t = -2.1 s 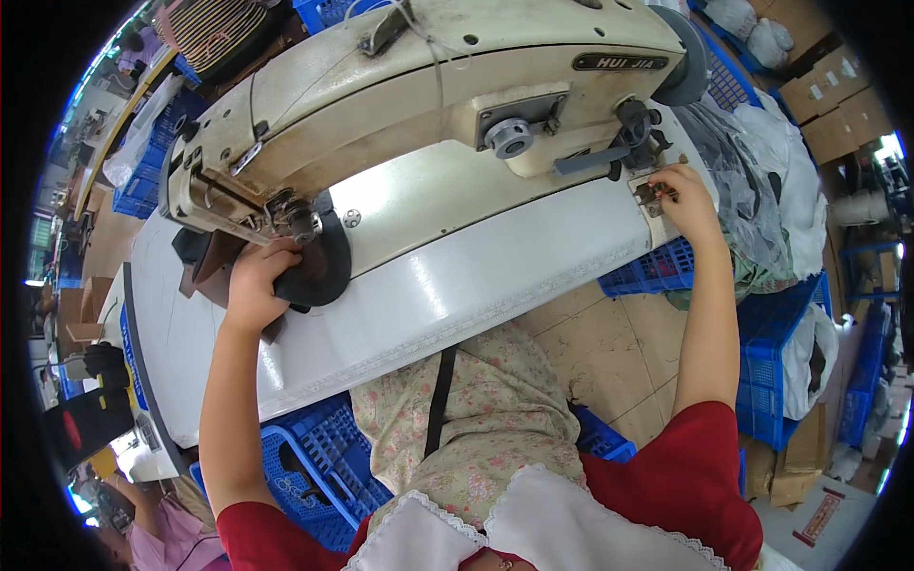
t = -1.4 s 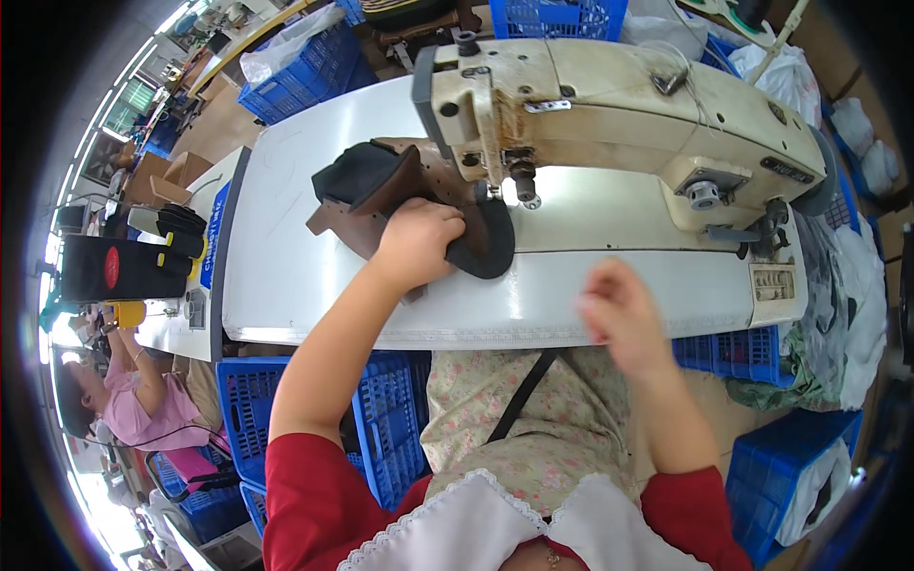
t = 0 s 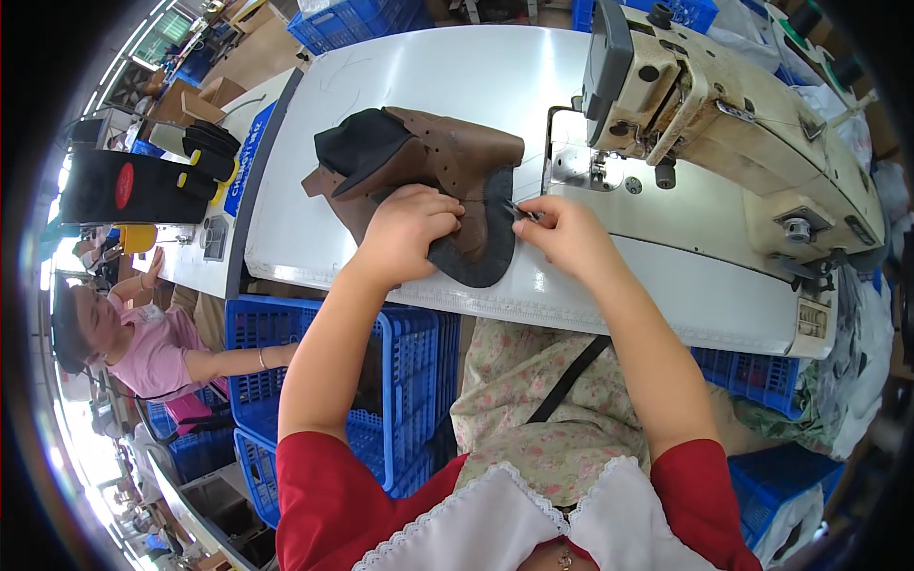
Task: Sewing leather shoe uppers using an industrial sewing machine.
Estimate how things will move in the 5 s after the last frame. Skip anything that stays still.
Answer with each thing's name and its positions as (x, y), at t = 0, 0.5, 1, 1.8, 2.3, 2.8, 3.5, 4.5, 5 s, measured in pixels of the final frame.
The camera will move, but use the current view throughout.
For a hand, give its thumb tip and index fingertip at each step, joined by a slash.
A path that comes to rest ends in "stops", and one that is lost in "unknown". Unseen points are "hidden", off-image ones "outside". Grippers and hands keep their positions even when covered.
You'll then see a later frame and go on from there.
brown leather shoe upper with black lining: (421, 178) (423, 177) (420, 171) (419, 168) (420, 174) (419, 179) hidden (414, 219) (466, 267)
orange-handled thread snips: (526, 214) (512, 212) (561, 194) (510, 183) (534, 170) (528, 169) (529, 161) (815, 328) (815, 328)
left hand: (434, 246)/(451, 228) (436, 247)/(451, 227) (424, 226)/(444, 193) (414, 197)/(435, 173) (419, 225)/(424, 196) (422, 234)/(425, 200) unknown
right hand: (515, 229)/(524, 214) (505, 221)/(512, 207) (545, 210)/(559, 187) (510, 194)/(517, 185) (520, 179)/(525, 179) (514, 178)/(522, 171) (509, 172)/(520, 162) (720, 311)/(724, 285) (525, 273)/(504, 268)

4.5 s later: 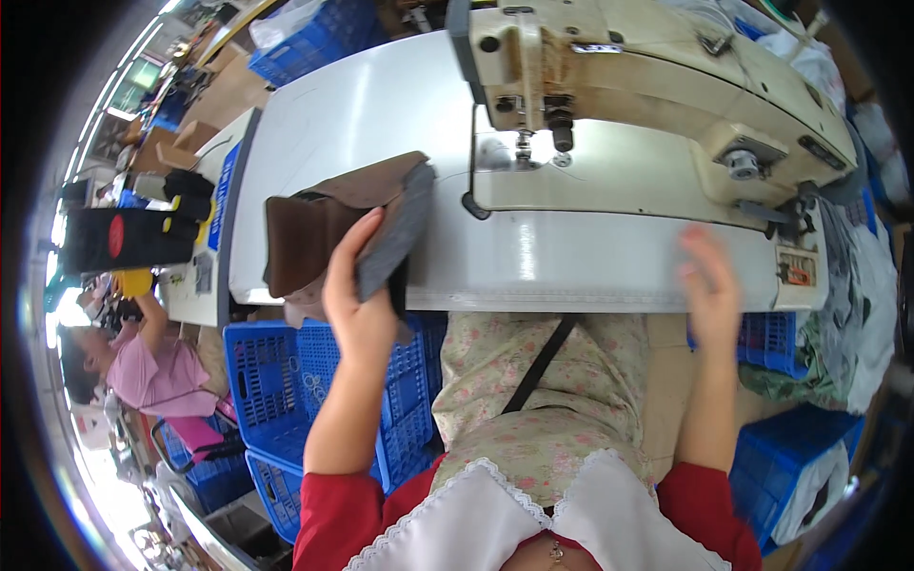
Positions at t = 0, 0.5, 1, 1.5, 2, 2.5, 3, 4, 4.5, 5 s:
brown leather shoe upper with black lining: (347, 228) (383, 262) (434, 354) (441, 365) (442, 365) (441, 376) (442, 376) (456, 293) (456, 294) (457, 320)
left hand: (374, 268)/(376, 219) (434, 334)/(387, 221) (429, 292)/(392, 282) (436, 321)/(396, 307) (441, 321)/(402, 310) (439, 335)/(399, 323) (421, 328)/(386, 321) (481, 146)/(454, 161) (492, 153)/(478, 164) (460, 234)/(457, 169)
right hand: (681, 271)/(681, 243) (445, 259)/(435, 259) (518, 209)/(520, 188) (532, 221)/(545, 191) (543, 187)/(547, 185) (448, 205)/(472, 164) (478, 189)/(464, 183) (530, 279)/(537, 269) (520, 295)/(536, 278) (517, 307)/(542, 291)

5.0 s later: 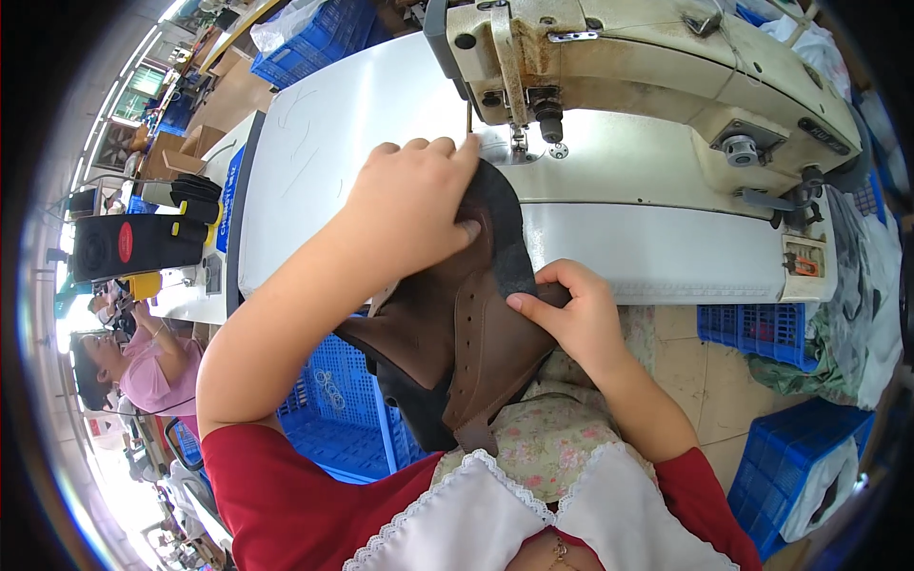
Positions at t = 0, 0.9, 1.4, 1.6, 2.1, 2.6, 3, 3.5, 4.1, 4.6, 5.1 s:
brown leather shoe upper with black lining: (454, 314) (457, 312) (457, 272) (455, 252) (452, 231) (442, 227) (461, 224) (450, 216) (443, 210) (443, 213) (439, 187)
left hand: (456, 230)/(451, 165) (488, 217)/(477, 187) (487, 169)/(476, 142) (497, 142)/(493, 120) (450, 122)/(461, 97) (366, 270)/(354, 228) (400, 187)/(433, 185) (415, 189)/(430, 183) (555, 318)/(564, 265) (508, 247)/(504, 206) (484, 238)/(495, 197)
right hand: (514, 300)/(539, 284) (536, 285)/(541, 272) (536, 230)/(527, 212) (527, 211)/(533, 197) (523, 194)/(535, 195) (517, 186)/(530, 192) (527, 193)/(542, 203) (520, 179)/(529, 187) (515, 188)/(527, 199) (518, 177)/(528, 189) (527, 179)/(536, 175)

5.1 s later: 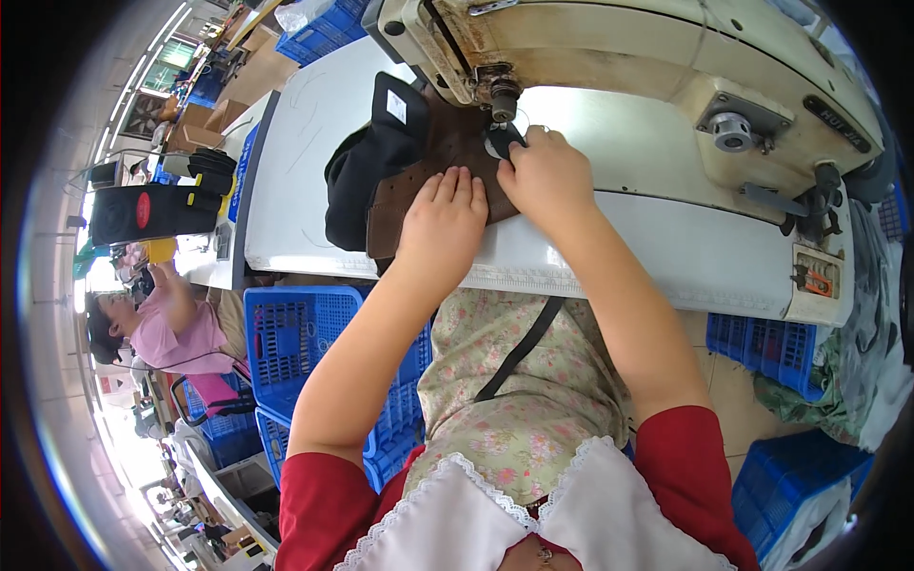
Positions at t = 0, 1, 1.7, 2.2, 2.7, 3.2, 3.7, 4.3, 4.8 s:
brown leather shoe upper with black lining: (417, 168) (417, 152) (423, 156) (434, 173) (437, 175) (441, 174) (439, 171) (439, 168) (447, 171)
left hand: (459, 220)/(472, 180) (439, 206)/(471, 171) (446, 210)/(474, 175) (460, 233)/(481, 193) (458, 233)/(480, 195) (467, 228)/(486, 191) (465, 230)/(485, 192) (472, 235)/(488, 195) (429, 266)/(453, 261)
right hand: (507, 162)/(518, 159) (542, 94)/(547, 92) (539, 95)/(544, 87) (553, 120)/(559, 107) (529, 174)/(516, 150) (525, 165)/(518, 144) (528, 165)/(518, 145) (527, 166)/(521, 146) (516, 186)/(522, 160)

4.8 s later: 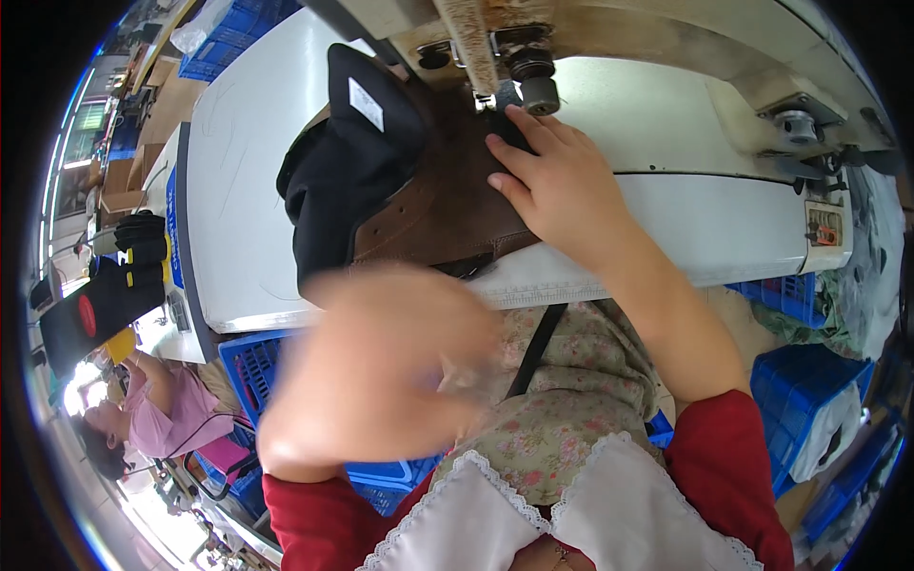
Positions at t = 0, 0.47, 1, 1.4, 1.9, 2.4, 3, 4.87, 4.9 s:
brown leather shoe upper with black lining: (407, 178) (391, 200) (400, 211) (406, 215) (409, 214) (407, 215) (415, 222) (384, 170) (385, 169)
left hand: (450, 350)/(472, 324) (391, 105)/(400, 66) (431, 135)/(437, 83) (433, 121)/(420, 73) (435, 123)/(425, 71) (435, 98)/(424, 80) (395, 95)/(390, 76) (470, 209)/(482, 157) (465, 212)/(481, 159)
right hand: (501, 178)/(501, 143) (486, 189)/(486, 150) (492, 188)/(489, 150) (494, 184)/(491, 148) (496, 182)/(495, 147) (500, 181)/(495, 144) (502, 182)/(507, 152) (522, 124)/(498, 115) (523, 124)/(497, 114)

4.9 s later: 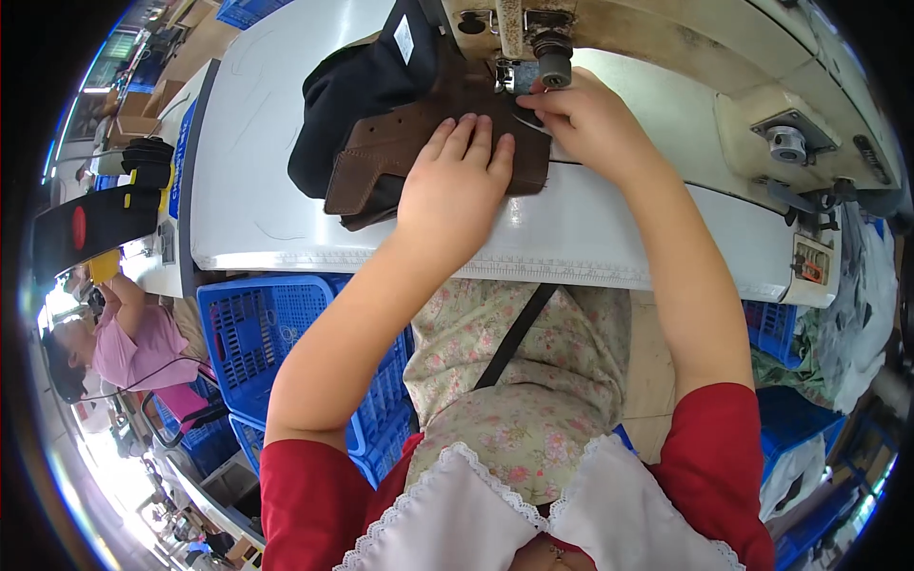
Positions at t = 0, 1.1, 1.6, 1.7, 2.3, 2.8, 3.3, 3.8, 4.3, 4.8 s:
brown leather shoe upper with black lining: (417, 126) (415, 122) (414, 124) (413, 121) (416, 110) (415, 96) (410, 81) (412, 84) (416, 78) (424, 69)
left hand: (480, 179)/(506, 135) (468, 187)/(512, 140) (475, 187)/(515, 142) (474, 186)/(514, 140) (479, 172)/(515, 130) (468, 158)/(507, 122) (453, 138)/(502, 107) (452, 137)/(493, 104) (441, 131)/(489, 103) (437, 121)/(484, 105)
right hand: (549, 115)/(528, 102) (557, 117)/(532, 112) (568, 120)/(530, 113) (564, 118)/(531, 113) (565, 114)/(533, 103) (575, 109)/(530, 94) (568, 109)/(530, 92) (568, 111)/(528, 93) (575, 107)/(534, 92) (568, 112)/(529, 99)

